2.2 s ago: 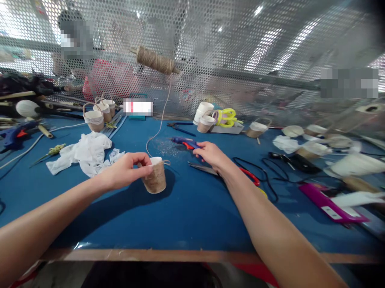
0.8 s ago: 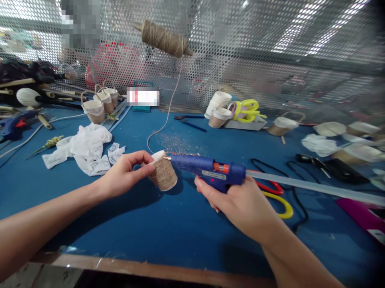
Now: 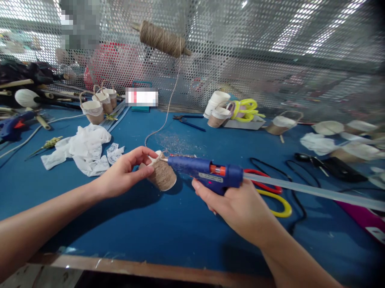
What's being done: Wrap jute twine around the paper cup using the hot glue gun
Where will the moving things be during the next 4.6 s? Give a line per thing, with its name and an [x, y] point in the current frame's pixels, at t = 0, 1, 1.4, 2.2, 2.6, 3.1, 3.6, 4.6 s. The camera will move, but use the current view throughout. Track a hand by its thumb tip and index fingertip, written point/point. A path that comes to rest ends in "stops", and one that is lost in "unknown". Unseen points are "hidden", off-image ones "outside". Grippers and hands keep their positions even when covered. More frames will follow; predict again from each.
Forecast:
blue hot glue gun: [211, 173] [210, 171] [208, 166] [209, 169] [208, 164] [209, 165] [209, 170] [208, 165]
right hand: [192, 181]/[204, 198] [194, 180]/[206, 196] [195, 175]/[208, 190] [195, 179]/[205, 191] [194, 173]/[208, 189] [195, 176]/[210, 191] [193, 180]/[206, 194] [194, 174]/[210, 191]

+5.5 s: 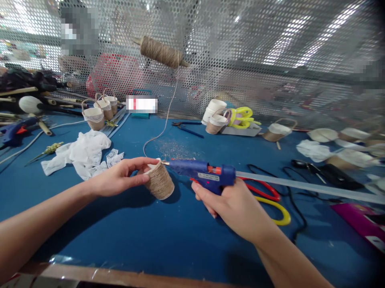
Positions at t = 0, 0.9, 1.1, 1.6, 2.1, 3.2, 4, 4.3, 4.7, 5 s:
twine-wrapped paper cup: [159, 181] [159, 180] [159, 180] [159, 180] [157, 178] [155, 205] [151, 205] [151, 208] [150, 211] [155, 199]
blue hot glue gun: [206, 174] [205, 177] [205, 172] [202, 169] [216, 149] [194, 152] stops
strand of jute twine: [165, 127] [165, 127] [165, 127] [165, 127] [165, 127] [158, 131] [168, 135] stops
left hand: [151, 177]/[160, 163] [151, 177]/[160, 162] [150, 177]/[160, 162] [151, 176]/[160, 163] [151, 173]/[152, 171] [149, 190]/[148, 192] [152, 187]/[151, 190] [151, 187]/[150, 189] [147, 186]/[148, 189] [154, 177]/[160, 166]
right hand: [192, 183]/[203, 198] [191, 186]/[201, 200] [192, 182]/[205, 197] [189, 178]/[203, 197] [203, 153]/[206, 158] [171, 164]/[166, 174] [175, 186]/[180, 198] [173, 187]/[177, 197] [171, 191]/[166, 195] [175, 185]/[172, 193]

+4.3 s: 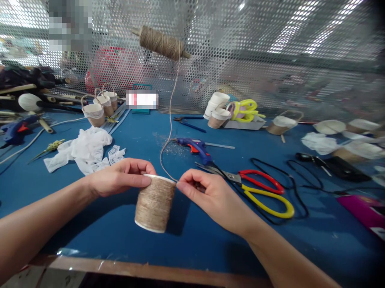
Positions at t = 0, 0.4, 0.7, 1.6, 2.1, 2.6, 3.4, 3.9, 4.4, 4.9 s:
twine-wrapped paper cup: [155, 203] [153, 206] [159, 194] [159, 183] [159, 184] [165, 184] [163, 187] [165, 177] [173, 175] [170, 173]
blue hot glue gun: [196, 147] [196, 147] [196, 147] [196, 147] [196, 147] [196, 147] [196, 147] [196, 147] [194, 143] [208, 135]
strand of jute twine: [171, 130] [171, 130] [170, 127] [171, 121] [173, 120] [173, 123] [174, 113] [172, 110] [174, 114] [174, 114]
left hand: [154, 182]/[153, 184] [150, 181]/[152, 184] [156, 173]/[162, 161] [172, 185]/[167, 175] [172, 185]/[169, 177] [166, 190]/[161, 152] [166, 183]/[165, 186] [166, 160]/[161, 163] [167, 162]/[164, 168] [165, 162]/[160, 167]
right hand: [176, 182]/[181, 192] [174, 186]/[170, 190] [178, 180]/[175, 188] [177, 178]/[175, 181] [178, 178]/[174, 182] [180, 178]/[178, 185] [178, 179]/[169, 171] [180, 155]/[169, 147] [187, 143]/[185, 145] [207, 147]/[208, 140]

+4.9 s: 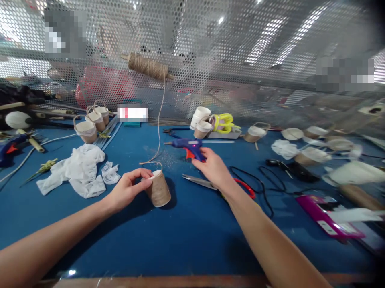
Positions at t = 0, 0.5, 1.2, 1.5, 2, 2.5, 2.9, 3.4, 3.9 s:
blue hot glue gun: [192, 148] [202, 182] [195, 190] [195, 191] [195, 192] [198, 189] stops
right hand: [191, 160]/[192, 153] [191, 190]/[193, 196] [187, 195]/[181, 194] [194, 201]/[179, 201] [197, 202]/[177, 201] [197, 199]/[180, 198] [189, 193]/[186, 194] [187, 197]/[190, 203] [188, 194]/[192, 202]

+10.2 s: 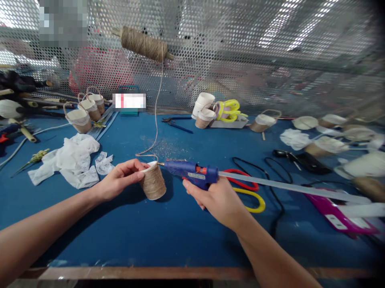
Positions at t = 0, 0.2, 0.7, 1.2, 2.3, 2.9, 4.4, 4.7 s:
twine-wrapped paper cup: [153, 182] [153, 181] [153, 181] [152, 181] [146, 220] [144, 212] [149, 188] [147, 188]
blue hot glue gun: [194, 174] [195, 177] [192, 181] [200, 167] [193, 156] stops
strand of jute twine: [156, 124] [156, 124] [156, 124] [156, 124] [159, 132] [160, 137] [164, 133] [158, 133]
left hand: [144, 172]/[143, 177] [145, 172]/[143, 177] [145, 172]/[143, 177] [145, 172]/[144, 177] [140, 196]/[137, 198] [142, 190]/[136, 192] [156, 195]/[157, 172] [160, 193]/[156, 180]
right hand: [185, 182]/[192, 192] [183, 185]/[191, 194] [181, 189]/[184, 194] [188, 172]/[190, 178] [161, 171]/[159, 183] [168, 188]/[177, 197] [166, 177]/[165, 186] [163, 179]/[160, 182]

